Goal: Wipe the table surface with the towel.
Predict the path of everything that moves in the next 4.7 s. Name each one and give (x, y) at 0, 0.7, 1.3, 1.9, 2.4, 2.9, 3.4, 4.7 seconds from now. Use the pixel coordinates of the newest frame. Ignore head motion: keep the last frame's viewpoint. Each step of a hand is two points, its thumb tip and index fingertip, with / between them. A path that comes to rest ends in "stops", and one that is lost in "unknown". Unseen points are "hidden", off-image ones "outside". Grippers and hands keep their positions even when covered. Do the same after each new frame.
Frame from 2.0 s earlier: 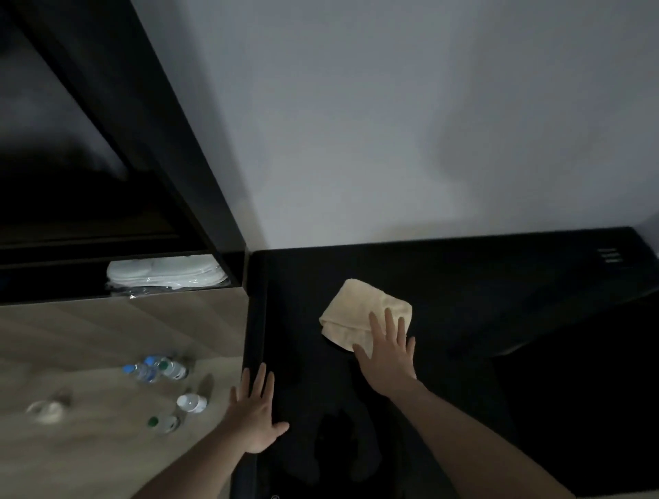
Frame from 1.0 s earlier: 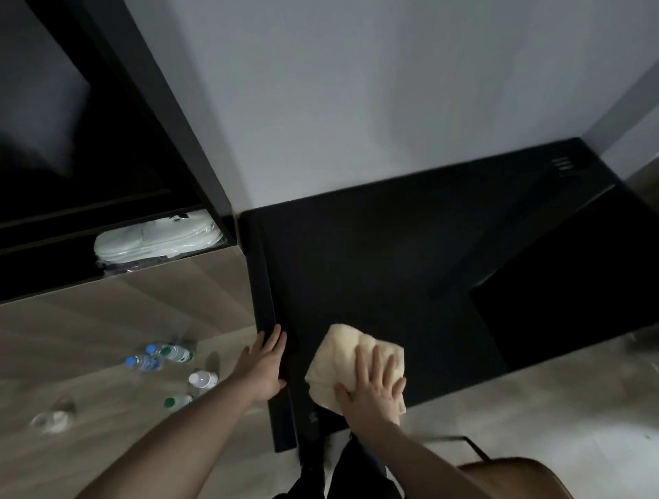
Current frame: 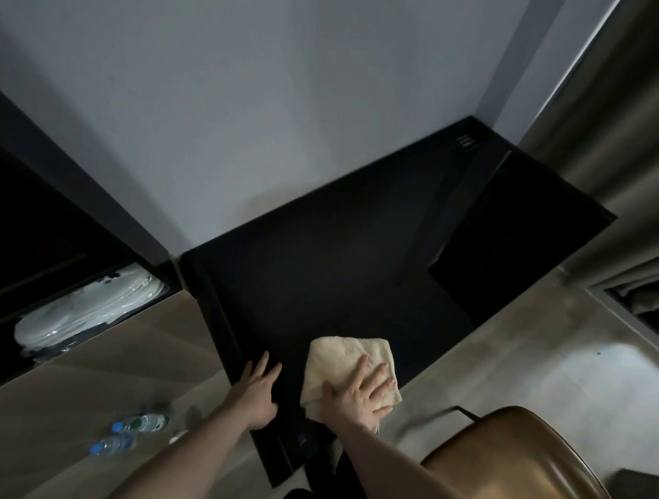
folded beige towel: (350, 377) (446, 309) (497, 263) (520, 251) (591, 204) (598, 204) (595, 198) (560, 224)
left hand: (275, 401)/(279, 358) (362, 337)/(353, 299) (395, 315)/(369, 273) (435, 285)/(420, 245) (505, 251)/(464, 220) (506, 253)/(468, 213) (505, 254)/(468, 212) (461, 270)/(456, 223)
right hand: (324, 380)/(368, 357) (425, 313)/(464, 302) (474, 273)/(508, 265) (489, 253)/(527, 249) (558, 211)/(591, 200) (570, 216)/(593, 205) (569, 211)/(584, 192) (530, 231)/(562, 221)

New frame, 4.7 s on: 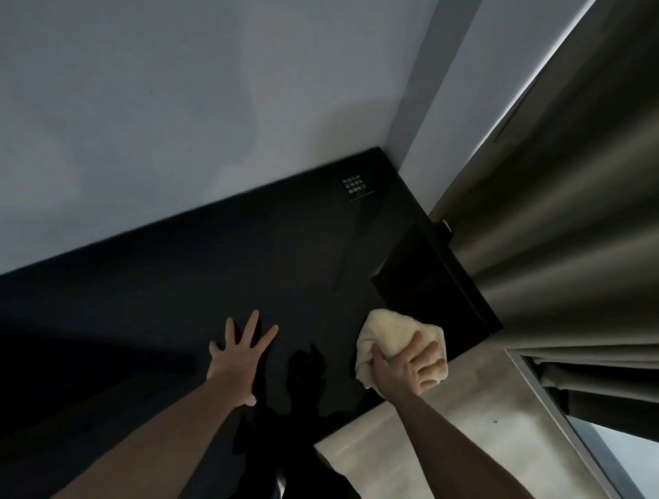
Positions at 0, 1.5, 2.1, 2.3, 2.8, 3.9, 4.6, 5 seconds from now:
folded beige towel: (401, 351) (295, 398) (296, 387) (282, 398) outside outside outside outside
left hand: (252, 400)/(273, 323) (160, 438)/(186, 361) (140, 449)/(169, 372) (119, 444)/(142, 386) outside outside outside outside
right hand: (373, 344)/(420, 334) (266, 384)/(319, 373) (265, 376)/(315, 362) (249, 386)/(303, 376) (70, 482)/(130, 475) outside outside outside

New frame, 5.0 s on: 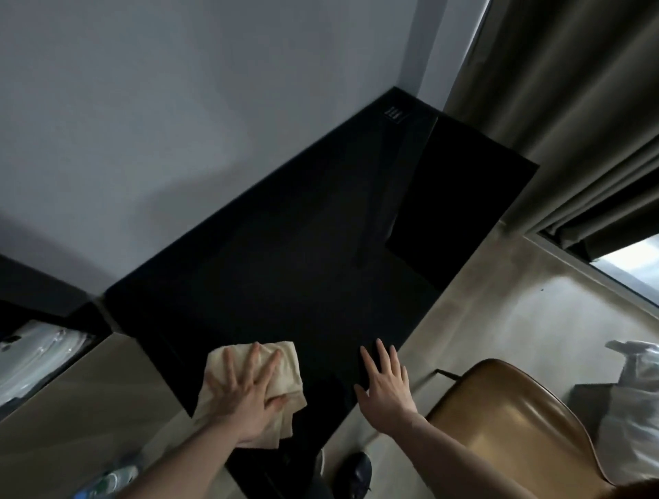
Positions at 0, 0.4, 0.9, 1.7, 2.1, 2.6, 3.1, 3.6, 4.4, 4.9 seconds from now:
folded beige towel: (252, 391) (259, 368) (283, 341) (347, 266) (339, 277) (376, 227) (419, 186) (411, 197) (473, 129) (472, 115)
left hand: (292, 390)/(276, 351) (298, 365)/(278, 329) (314, 323)/(299, 319) (356, 275)/(319, 266) (342, 353)/(281, 336) (338, 354)/(282, 329) (406, 284)/(349, 269) (403, 282)/(346, 264) (468, 198)/(423, 175) (466, 195)/(423, 173)
right hand: (356, 380)/(364, 341) (362, 348)/(366, 312) (382, 296)/(381, 264) (403, 256)/(388, 231) (329, 322)/(304, 279) (365, 255)/(351, 218) (401, 214)/(394, 181) (402, 228)/(385, 197) (465, 153)/(451, 130) (458, 136)/(452, 110)

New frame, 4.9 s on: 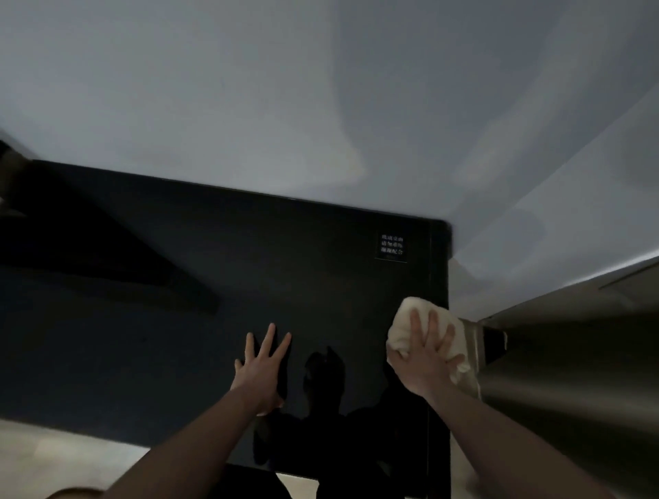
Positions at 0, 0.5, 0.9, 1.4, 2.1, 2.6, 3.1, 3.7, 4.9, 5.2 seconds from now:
folded beige towel: (429, 345) (354, 331) (380, 344) (374, 343) (228, 324) (248, 326) (176, 314) (37, 283) outside outside
left hand: (283, 407)/(287, 331) (208, 399)/(205, 334) (173, 395)/(180, 327) (175, 394)/(183, 326) (92, 366)/(97, 300) (69, 377)/(77, 313) (9, 341)/(15, 286) outside outside outside
right hand: (385, 345)/(418, 311) (301, 336)/(332, 303) (347, 341)/(376, 312) (335, 326)/(385, 306) (191, 317)/(247, 290) (217, 310)/(267, 294) (147, 297)/(200, 285) (0, 275)/(59, 255) (11, 316)/(45, 284) (18, 317)/(55, 285)

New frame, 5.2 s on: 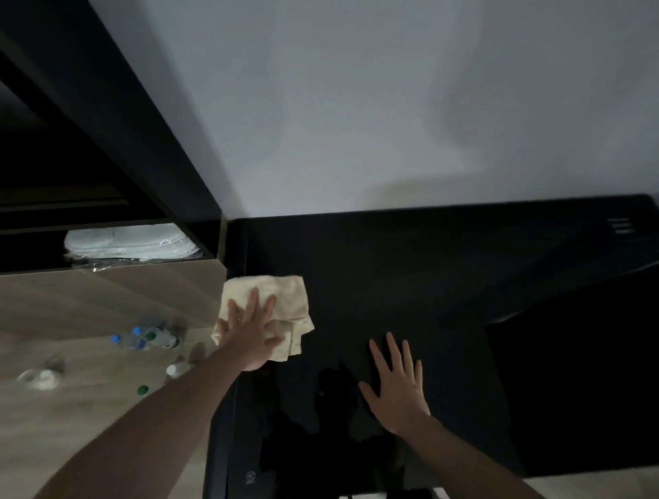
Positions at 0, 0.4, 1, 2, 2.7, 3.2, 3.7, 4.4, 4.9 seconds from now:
folded beige towel: (264, 315) (293, 321) (405, 308) (461, 303) (559, 300) (584, 296) outside outside outside
left hand: (283, 336)/(269, 296) (316, 345)/(307, 306) (431, 328)/(416, 292) (486, 322)/(465, 290) (572, 326)/(564, 286) (597, 328)/(600, 288) outside (628, 313)/(592, 277) (601, 335)/(551, 279)
right hand: (364, 379)/(376, 337) (434, 369)/(445, 330) (517, 363)/(524, 322) (601, 348)/(594, 308) outside outside outside outside outside

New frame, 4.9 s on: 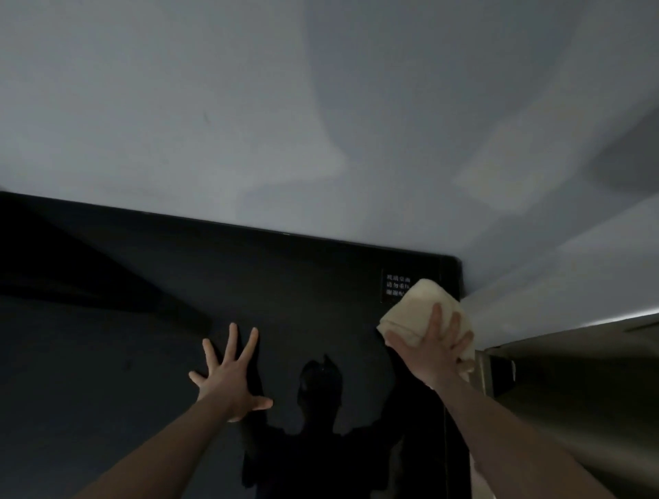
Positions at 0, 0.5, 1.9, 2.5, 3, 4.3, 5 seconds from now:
folded beige towel: (426, 327) (428, 354) (322, 331) (316, 320) (185, 304) (60, 274) outside
left hand: (274, 405)/(254, 328) (272, 407)/(254, 326) (136, 398)/(138, 320) (134, 396)/(142, 318) (6, 336)/(4, 283) outside outside
right hand: (383, 331)/(438, 302) (388, 354)/(434, 332) (275, 325)/(327, 306) (267, 311)/(319, 299) (143, 294)/(194, 283) (22, 272)/(72, 251) outside

